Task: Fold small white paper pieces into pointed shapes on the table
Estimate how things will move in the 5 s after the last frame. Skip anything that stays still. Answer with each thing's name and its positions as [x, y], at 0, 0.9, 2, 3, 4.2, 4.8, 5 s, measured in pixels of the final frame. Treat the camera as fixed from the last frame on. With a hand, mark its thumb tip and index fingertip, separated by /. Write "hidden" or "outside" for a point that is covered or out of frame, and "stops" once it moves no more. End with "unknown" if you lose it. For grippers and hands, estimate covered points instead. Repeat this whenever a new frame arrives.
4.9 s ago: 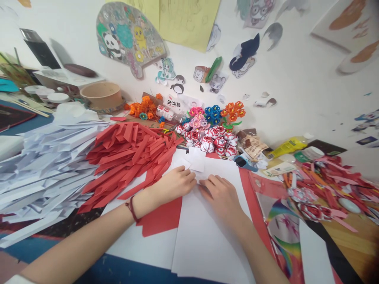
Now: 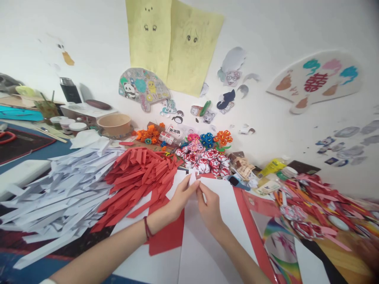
small white paper piece: [193, 179] [194, 180] [200, 177] [199, 184] [200, 187] [199, 194] [199, 193]
left hand: [200, 181]/[201, 174] [202, 184]/[200, 184] [199, 186]/[194, 178] [203, 189]/[203, 185] [203, 190]/[201, 191] [203, 192]/[200, 197] [203, 192]/[198, 197]
right hand: [198, 189]/[192, 190] [203, 192]/[199, 185] [203, 187]/[201, 188] [199, 191]/[200, 192] [203, 187]/[202, 189] stops

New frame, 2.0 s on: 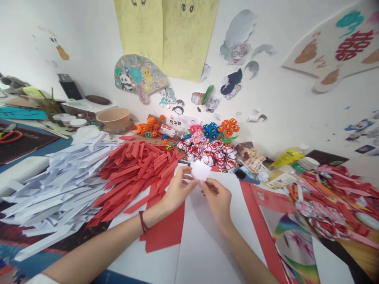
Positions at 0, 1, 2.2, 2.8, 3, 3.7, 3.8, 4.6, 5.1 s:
small white paper piece: [200, 170] [200, 178] [201, 180] [200, 188] stops
left hand: [198, 180]/[193, 171] [202, 183]/[203, 180] [202, 185]/[201, 186] [203, 187]/[200, 192] stops

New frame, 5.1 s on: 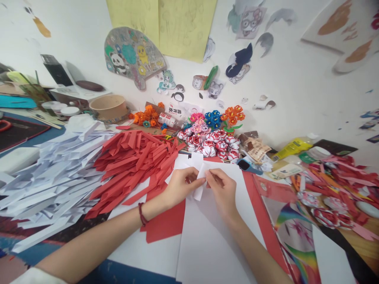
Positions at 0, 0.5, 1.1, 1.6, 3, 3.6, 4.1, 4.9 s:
small white paper piece: [201, 181] [201, 181] [199, 187] [198, 188] [197, 191] [204, 182] [205, 178] [205, 179]
left hand: [205, 180]/[200, 184] [205, 179]/[200, 184] [201, 170]/[199, 172] [199, 170]/[199, 174] [198, 170]/[200, 175] [210, 184]/[206, 188] [209, 186]/[203, 189] [209, 185]/[204, 190]
right hand: [208, 173]/[206, 175] [207, 173]/[206, 176] [204, 176]/[203, 181] [202, 177]/[201, 182] [200, 176]/[200, 182] [211, 171]/[211, 176] stops

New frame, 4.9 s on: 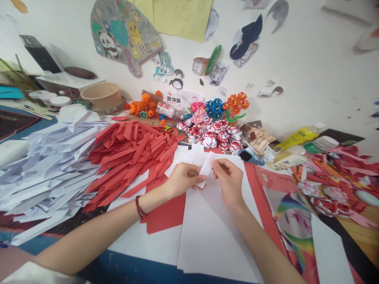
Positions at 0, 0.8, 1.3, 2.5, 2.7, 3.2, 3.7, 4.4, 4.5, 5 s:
left hand: [210, 177]/[204, 182] [210, 177]/[202, 180] [208, 173]/[204, 177] [206, 170]/[200, 178] [208, 174]/[202, 178] [210, 179]/[200, 180] [210, 178]/[199, 179] [212, 181]/[199, 182] stops
right hand: [213, 161]/[213, 167] [212, 162]/[213, 165] [210, 163]/[211, 167] [206, 166]/[206, 170] [208, 164]/[208, 168] [208, 164]/[208, 167] [208, 165]/[208, 168] [210, 167]/[210, 170] stops

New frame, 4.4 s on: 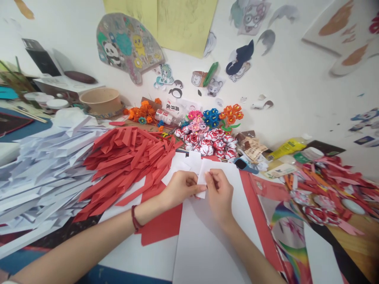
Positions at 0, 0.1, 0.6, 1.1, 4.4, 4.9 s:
left hand: [210, 189]/[196, 190] [209, 188]/[196, 191] [210, 189]/[196, 191] [206, 191]/[195, 191] [201, 182]/[194, 187] [201, 182]/[194, 187]

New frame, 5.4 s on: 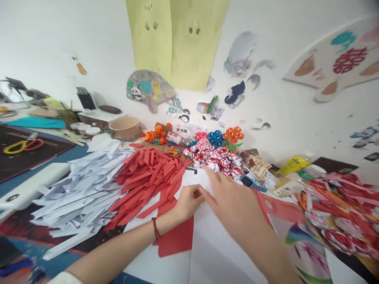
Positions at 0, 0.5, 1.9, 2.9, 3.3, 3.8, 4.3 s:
small white paper piece: [205, 188] [203, 182] [200, 187] [201, 189] [203, 186] [204, 194] [199, 208]
right hand: [205, 195]/[205, 178] [201, 191]/[204, 198] [198, 198]/[201, 206] [203, 191]/[194, 190] [203, 189]/[200, 186] [205, 190]/[209, 201] [205, 194]/[209, 206]

